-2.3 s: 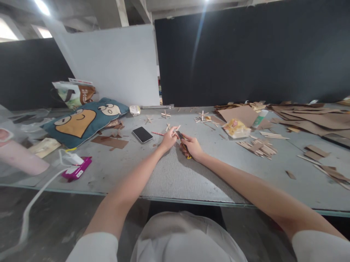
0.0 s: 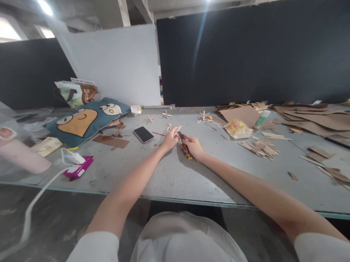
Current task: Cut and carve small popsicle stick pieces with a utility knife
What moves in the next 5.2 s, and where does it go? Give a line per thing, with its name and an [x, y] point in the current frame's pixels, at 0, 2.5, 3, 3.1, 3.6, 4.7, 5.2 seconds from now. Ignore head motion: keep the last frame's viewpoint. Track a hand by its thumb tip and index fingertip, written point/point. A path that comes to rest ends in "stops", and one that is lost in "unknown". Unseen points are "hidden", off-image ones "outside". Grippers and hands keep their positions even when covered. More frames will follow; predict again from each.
left hand: [176, 137]/[181, 128] [177, 130]/[180, 130] [179, 134]/[180, 130] [178, 135]/[180, 130] [178, 137]/[182, 130] [175, 139]/[181, 125] [175, 138]/[182, 126]
right hand: [180, 141]/[177, 136] [180, 141]/[177, 136] [180, 141]/[176, 137] [180, 141]/[176, 138] [181, 141]/[180, 142] [181, 140]/[179, 140] [181, 140]/[178, 139]

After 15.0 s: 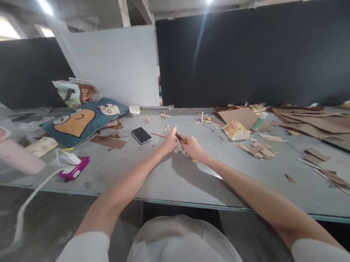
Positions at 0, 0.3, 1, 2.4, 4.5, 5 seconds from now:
yellow and black utility knife: [185, 142] [184, 142] [185, 144] [185, 144] hidden [190, 136]
left hand: [176, 140]/[178, 135] [176, 138]/[178, 134] [177, 135]/[176, 134] [176, 136]/[176, 131] [180, 134]/[179, 131] [180, 133]/[179, 133]
right hand: [181, 142]/[178, 145] [180, 141]/[176, 140] [181, 140]/[177, 137] [179, 139]/[175, 137] unknown

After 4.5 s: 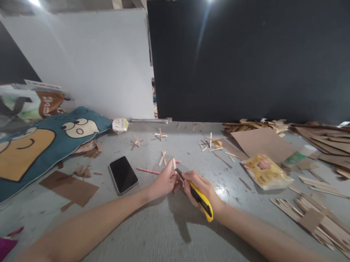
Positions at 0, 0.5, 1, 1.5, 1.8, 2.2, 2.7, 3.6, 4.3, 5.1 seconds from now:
yellow and black utility knife: hidden [203, 190] [201, 191] [200, 187] [195, 198] [201, 186] [194, 194] [213, 169] [202, 191] [197, 195]
left hand: [185, 174]/[183, 165] [185, 175]/[182, 172] [184, 178]/[180, 173] [184, 176]/[179, 173] [185, 180]/[178, 172] [185, 176]/[179, 173] [182, 171]/[178, 167] [184, 174]/[182, 173] [183, 169]/[181, 171] [181, 172]/[181, 168]

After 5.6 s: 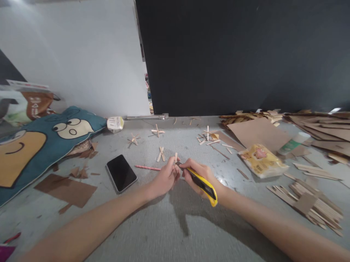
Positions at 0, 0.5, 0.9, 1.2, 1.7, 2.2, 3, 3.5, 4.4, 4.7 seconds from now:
yellow and black utility knife: [201, 183] [194, 187] [199, 184] [195, 186] [197, 187] [195, 188] [197, 190] [191, 189] [186, 178] [188, 179]
small popsicle stick piece: [176, 159] [172, 159] [176, 159] [172, 159] [172, 159] [173, 159] [174, 159] [173, 157] [170, 155] [170, 156]
left hand: [182, 166]/[181, 167] [179, 167]/[177, 165] [183, 170]/[179, 167] [182, 171]/[178, 166] [183, 171]/[178, 166] [182, 173]/[178, 166] [180, 176]/[178, 167] [180, 169]/[176, 163] [173, 161]/[175, 158] [177, 163]/[176, 155]
right hand: [185, 173]/[182, 172] [180, 176]/[178, 175] [183, 173]/[181, 174] [180, 174]/[178, 174] [181, 175]/[179, 174] [180, 174]/[178, 175] [181, 176]/[178, 175] [180, 179]/[174, 175] [180, 177]/[173, 161] [179, 170]/[172, 170]

